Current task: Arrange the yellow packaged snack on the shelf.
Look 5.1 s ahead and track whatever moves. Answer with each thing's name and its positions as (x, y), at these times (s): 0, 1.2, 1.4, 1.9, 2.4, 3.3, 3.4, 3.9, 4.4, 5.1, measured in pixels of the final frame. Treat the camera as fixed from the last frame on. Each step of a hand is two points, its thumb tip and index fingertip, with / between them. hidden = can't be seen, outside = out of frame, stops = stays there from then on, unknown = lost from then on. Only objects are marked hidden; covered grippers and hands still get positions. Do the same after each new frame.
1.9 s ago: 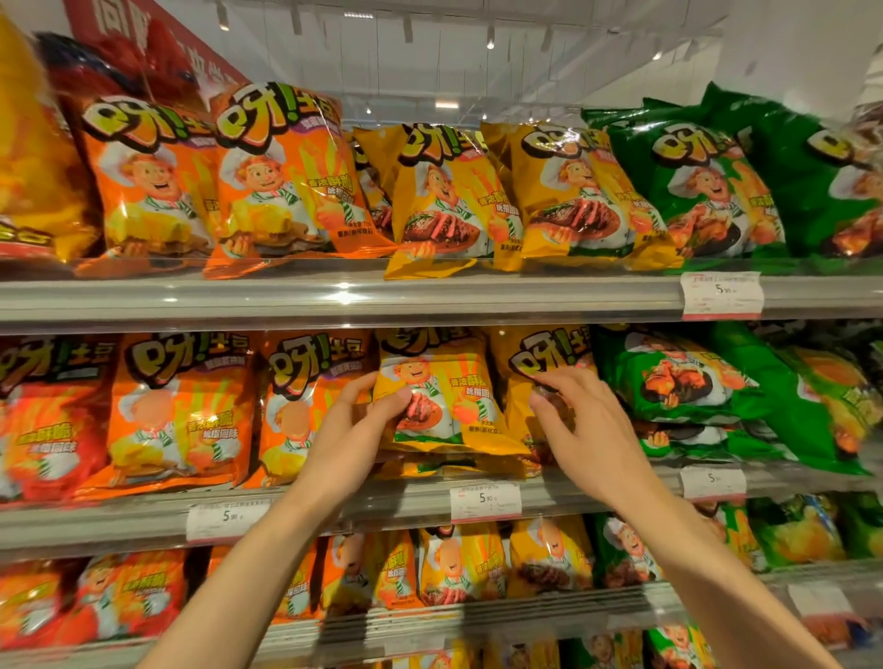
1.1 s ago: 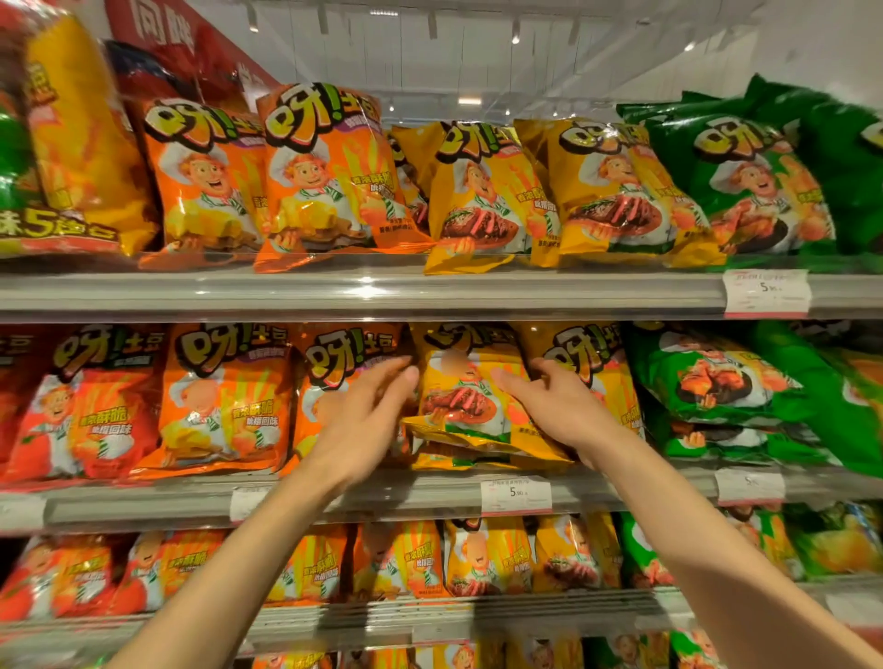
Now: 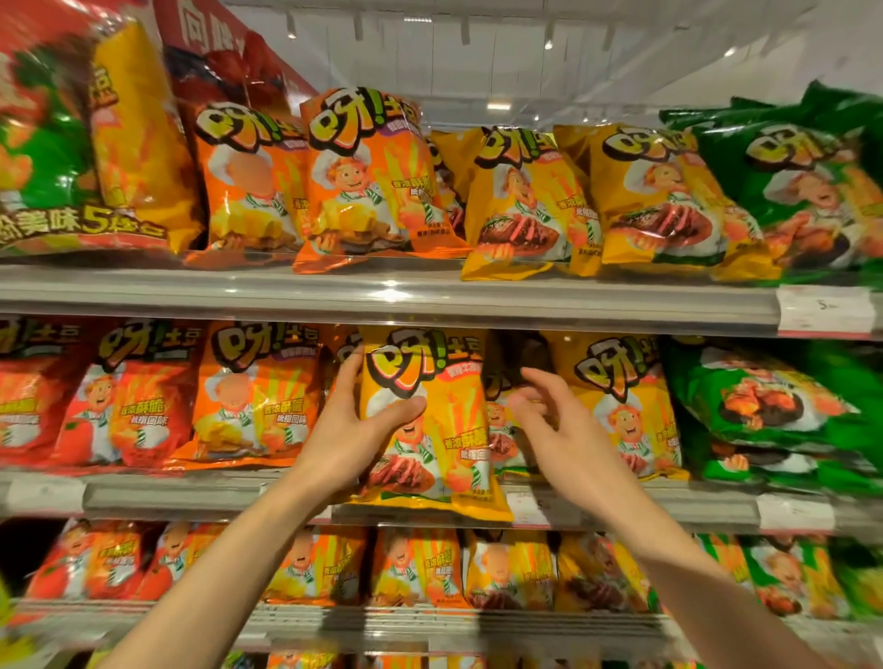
yellow snack bag: (428, 421) (394, 426) (396, 425) (396, 421) (402, 424) (400, 424) (400, 424) (481, 421) (490, 399) (498, 402)
yellow snack bag: (508, 428) (498, 409) (508, 407) (500, 395) (501, 393) (498, 383) (499, 382) (551, 392) hidden hidden
left hand: (420, 394)/(374, 337) (385, 404)/(335, 342) (384, 404)/(334, 341) (387, 403)/(342, 342) (391, 405)/(339, 341) (392, 408)/(344, 342) (392, 407)/(345, 343) (472, 405)/(422, 346) (484, 422)/(445, 349) (504, 432)/(490, 368)
right hand: (512, 396)/(520, 366) (499, 393)/(529, 357) (514, 403)/(541, 365) (500, 398)/(531, 368) (492, 435)/(516, 366) (507, 423)/(506, 373) (505, 424)/(506, 373) (551, 413)/(555, 374) (517, 405)/(550, 361) (599, 432)/(627, 384)

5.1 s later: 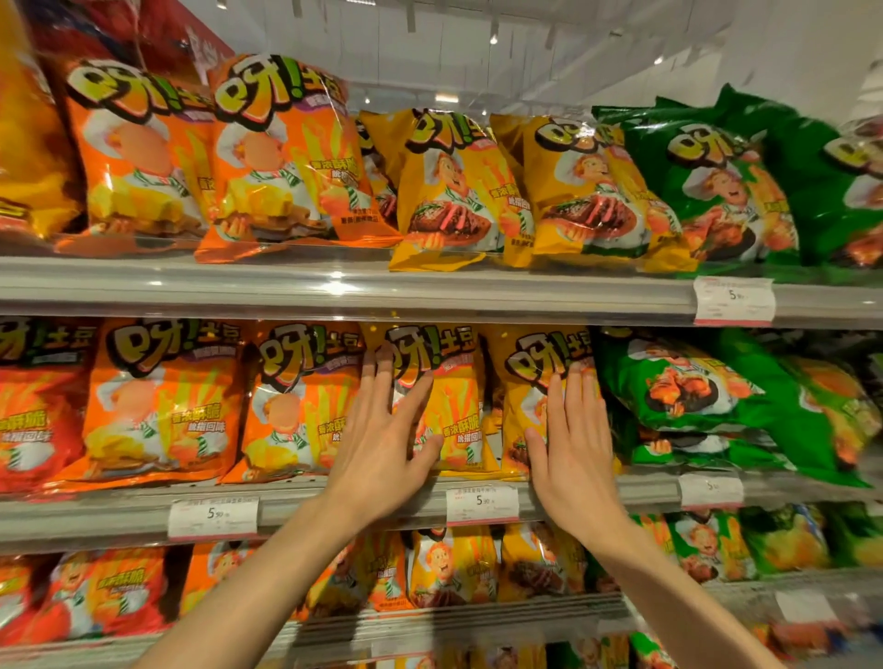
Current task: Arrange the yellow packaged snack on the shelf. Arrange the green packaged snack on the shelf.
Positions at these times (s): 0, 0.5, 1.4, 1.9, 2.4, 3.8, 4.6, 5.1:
left hand: (442, 429)/(427, 363) (436, 440)/(416, 380) (530, 605)/(535, 575) (720, 585)/(697, 553) (713, 519)/(701, 495) (718, 403)/(630, 406) (713, 404)/(625, 402) (715, 408)/(625, 400)
right hand: (536, 423)/(563, 375) (542, 413)/(571, 368) (652, 621)/(642, 597) (792, 592)/(773, 573) (842, 542)/(824, 522) (767, 389)/(804, 360) (762, 397)/(798, 357) (771, 399)/(773, 353)

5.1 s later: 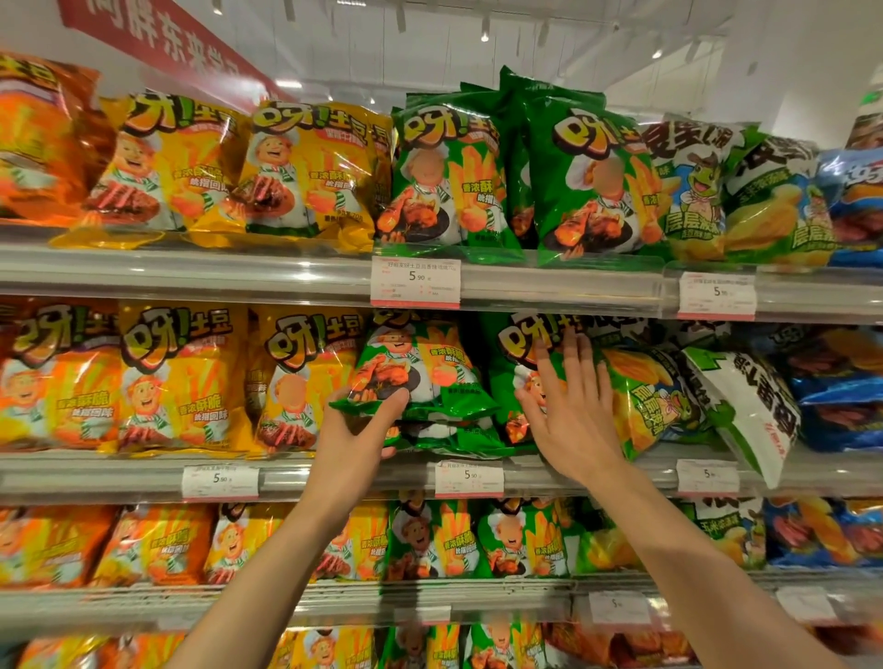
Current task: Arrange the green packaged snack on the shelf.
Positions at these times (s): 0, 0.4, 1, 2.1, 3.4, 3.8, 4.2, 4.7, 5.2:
green snack bag with chef: (411, 367) (418, 368) (426, 385) (327, 394) (317, 403) (318, 404) (327, 400) stops
green snack bag with chef: (448, 436) (448, 436) (448, 436) (441, 405) (438, 375) (439, 372) (443, 375) (437, 373) (435, 368)
left hand: (403, 391)/(358, 383) (361, 353)/(370, 364) (415, 351)/(394, 352) (304, 384)/(280, 330) (283, 400)/(262, 336) (292, 412)/(265, 342) (298, 409)/(274, 339) stops
right hand: (525, 388)/(545, 343) (489, 358)/(492, 362) (457, 382)/(470, 367) (419, 384)/(471, 365) (429, 426)/(439, 367) (426, 413)/(442, 368) (499, 409)/(503, 362) (451, 397)/(458, 361) (437, 405)/(437, 369)

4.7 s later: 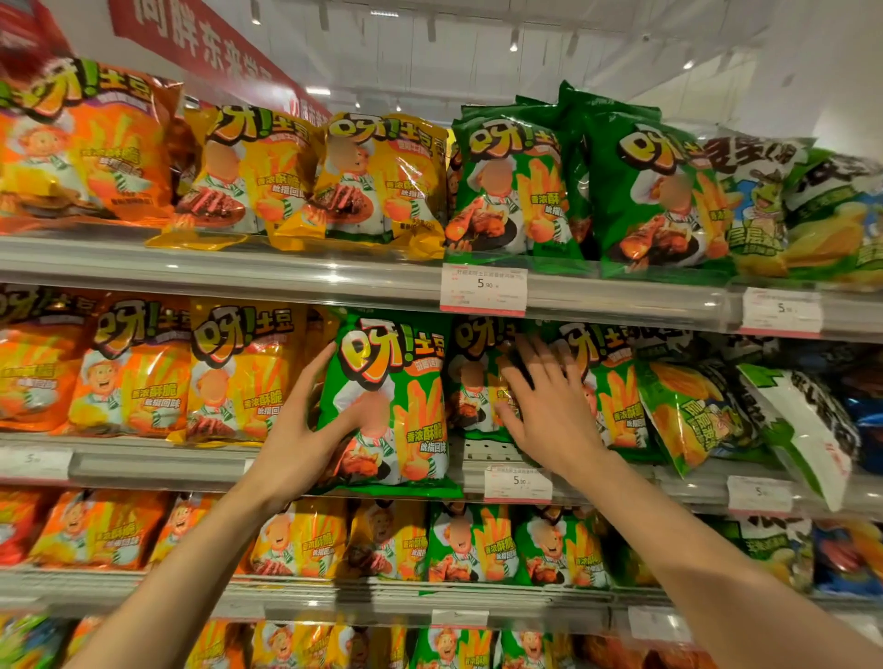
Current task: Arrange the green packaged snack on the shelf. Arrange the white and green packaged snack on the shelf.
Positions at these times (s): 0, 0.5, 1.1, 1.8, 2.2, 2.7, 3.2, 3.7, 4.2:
green snack bag with chef: (390, 401) (392, 404) (489, 398) (486, 384) stops
left hand: (369, 407)/(343, 340) (369, 408)/(343, 341) (477, 391)/(439, 336) (467, 424)/(462, 360) (465, 417)/(462, 360) (458, 444)/(452, 404) (560, 570)/(565, 560) (754, 555)/(737, 539) (800, 484)/(795, 463)
right hand: (501, 403)/(508, 367) (486, 410)/(486, 374) (498, 398)/(544, 344) (498, 381)/(532, 342) (510, 409)/(519, 354) (536, 442)/(536, 406) (693, 611)/(677, 596) (856, 594)/(842, 584) outside

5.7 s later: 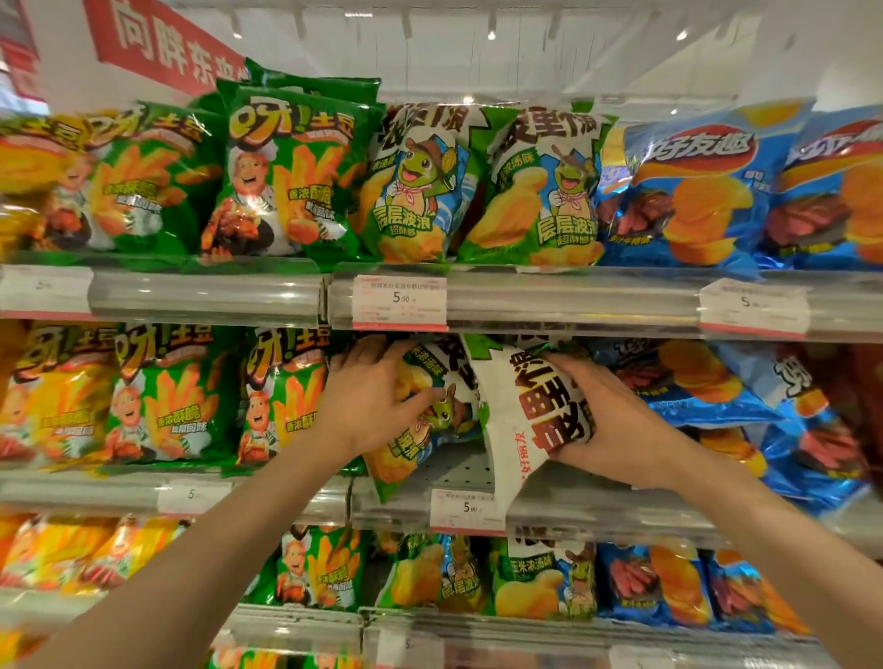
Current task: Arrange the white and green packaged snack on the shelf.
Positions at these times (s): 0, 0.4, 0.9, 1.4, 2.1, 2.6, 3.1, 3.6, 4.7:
white and green snack bag: (418, 411) (442, 408) (444, 402) (424, 399) (411, 389) (411, 389) (411, 389) (411, 389) (416, 396)
white and green snack bag: (535, 411) (536, 404) (537, 405) (532, 407) (518, 397) (485, 403) (455, 405) (517, 450) (531, 403)
left hand: (441, 387)/(413, 337) (447, 375)/(401, 367) (436, 374)/(403, 338) (430, 391)/(394, 342) (494, 403)/(471, 387) (454, 393)/(425, 357) (396, 398)/(392, 376) (447, 393)/(444, 378) (429, 420)/(408, 363)
right hand: (540, 450)/(540, 351) (534, 443)/(534, 358) (537, 443)/(542, 351) (535, 437)/(536, 358) (521, 438)/(528, 351) (563, 397)/(568, 354) (515, 389)/(529, 347) (538, 425)/(544, 401) (486, 405)/(535, 357)

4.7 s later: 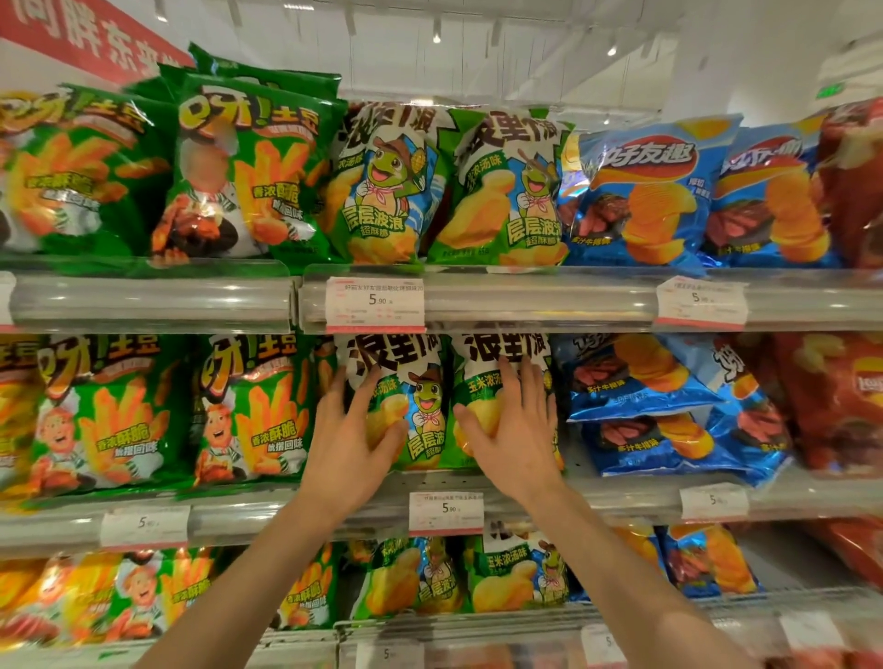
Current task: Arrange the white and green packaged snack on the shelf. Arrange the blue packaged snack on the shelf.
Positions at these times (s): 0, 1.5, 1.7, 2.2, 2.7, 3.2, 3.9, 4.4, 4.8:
blue chip bag: (748, 410) (748, 410) (748, 410) (730, 401) (738, 395) (731, 394) (775, 388) stops
blue chip bag: (637, 375) (637, 375) (637, 375) (641, 371) (638, 374) (638, 374) (646, 377) (653, 378) (676, 400)
left hand: (404, 423)/(380, 366) (699, 503)/(690, 476) (671, 452)/(659, 431) (713, 436)/(653, 368) (702, 437)/(650, 368) (698, 441)/(652, 372) (705, 442)/(660, 379) (652, 382)/(617, 355) (685, 396)/(622, 344)
right hand: (460, 405)/(505, 355) (823, 526)/(816, 501) (826, 487)/(812, 463) (748, 389)/(739, 375) (734, 388)/(758, 366) (714, 390)/(722, 348) (719, 377)/(699, 391) (694, 370)/(681, 383) (741, 409)/(713, 404)

